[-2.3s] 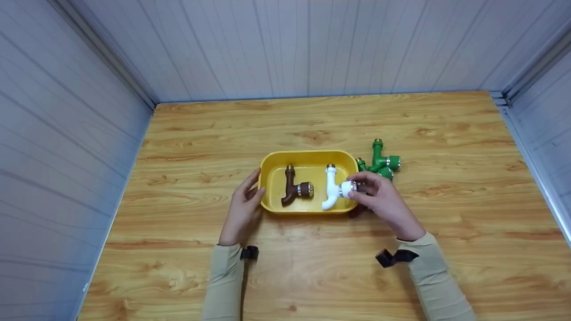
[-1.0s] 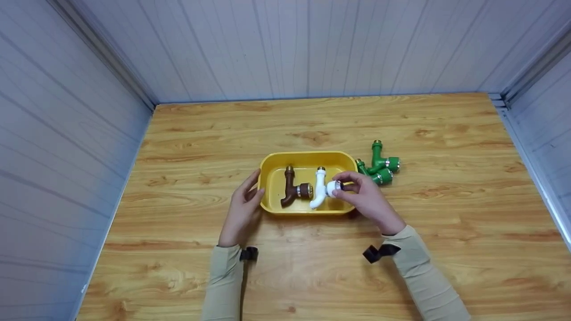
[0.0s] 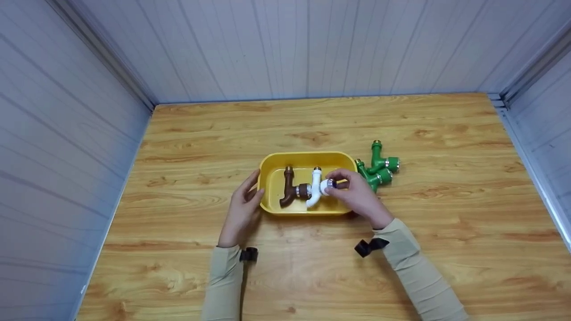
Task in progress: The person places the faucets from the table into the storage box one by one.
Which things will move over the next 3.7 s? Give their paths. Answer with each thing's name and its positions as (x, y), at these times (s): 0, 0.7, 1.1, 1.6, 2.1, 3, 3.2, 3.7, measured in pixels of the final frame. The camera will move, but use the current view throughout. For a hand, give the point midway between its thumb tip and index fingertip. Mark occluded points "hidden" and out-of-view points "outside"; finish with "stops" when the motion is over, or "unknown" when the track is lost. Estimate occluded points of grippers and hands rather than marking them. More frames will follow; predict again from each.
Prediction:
right hand: (323, 183) (318, 184) (314, 185) (313, 186) (319, 172) (323, 170) stops

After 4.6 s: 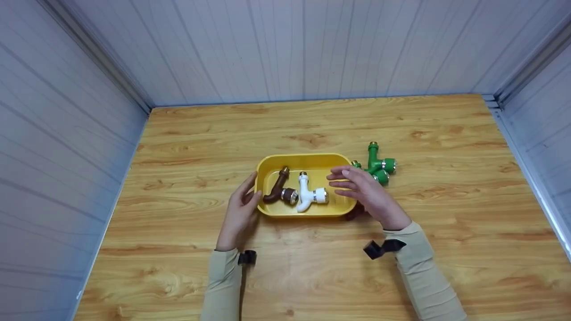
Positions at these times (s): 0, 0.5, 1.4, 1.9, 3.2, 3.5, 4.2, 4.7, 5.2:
right hand: (334, 169) (353, 165) (382, 163) (397, 162) (402, 161) (400, 160) (399, 159) (398, 156) (393, 158)

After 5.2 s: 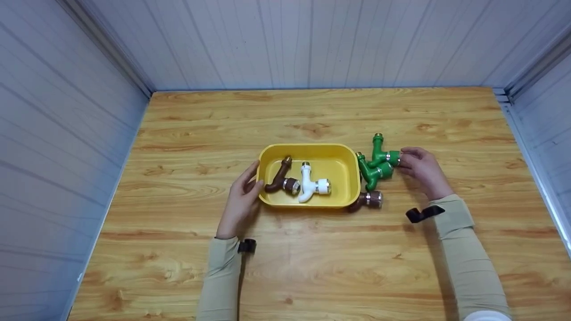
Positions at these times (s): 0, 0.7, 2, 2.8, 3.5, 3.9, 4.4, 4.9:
green faucet: (381, 155) (381, 155) (381, 154) (388, 148) (388, 147) (384, 147) (374, 150) (360, 154)
right hand: (398, 151) (396, 149) (392, 150) (399, 145) (401, 142) (398, 144) (389, 146) (374, 151)

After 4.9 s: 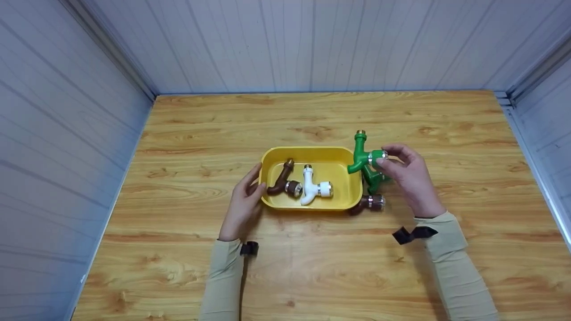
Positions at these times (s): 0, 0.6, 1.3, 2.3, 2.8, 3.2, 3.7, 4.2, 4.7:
green faucet: (362, 157) (345, 163) (325, 171) (300, 185) (295, 185) (294, 186) (292, 186) (283, 187) (283, 187)
right hand: (376, 153) (357, 159) (338, 166) (310, 179) (305, 181) (303, 182) (301, 182) (301, 181) (305, 174)

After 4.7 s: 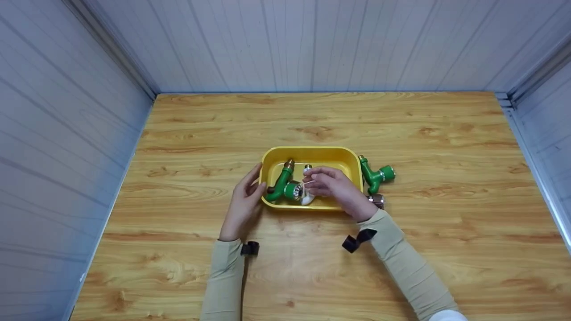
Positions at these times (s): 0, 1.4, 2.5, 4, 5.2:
right hand: (306, 174) (349, 155) (380, 153) (398, 154) (391, 161)

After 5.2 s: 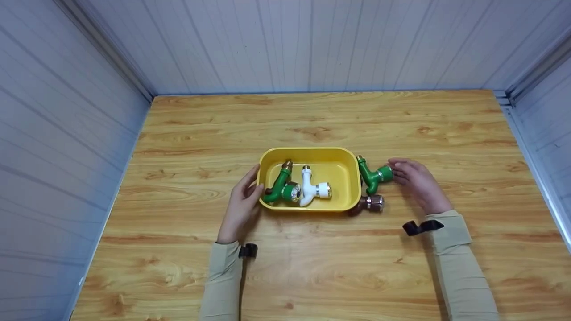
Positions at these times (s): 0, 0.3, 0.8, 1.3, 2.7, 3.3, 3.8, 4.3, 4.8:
green faucet: (371, 177) (371, 177) (371, 177) (371, 177) (384, 174) (388, 170) (381, 170) (376, 170) (365, 174)
right hand: (389, 161) (385, 165) (384, 166) (383, 166) (395, 166) (401, 161) (395, 162) (389, 162) (378, 166)

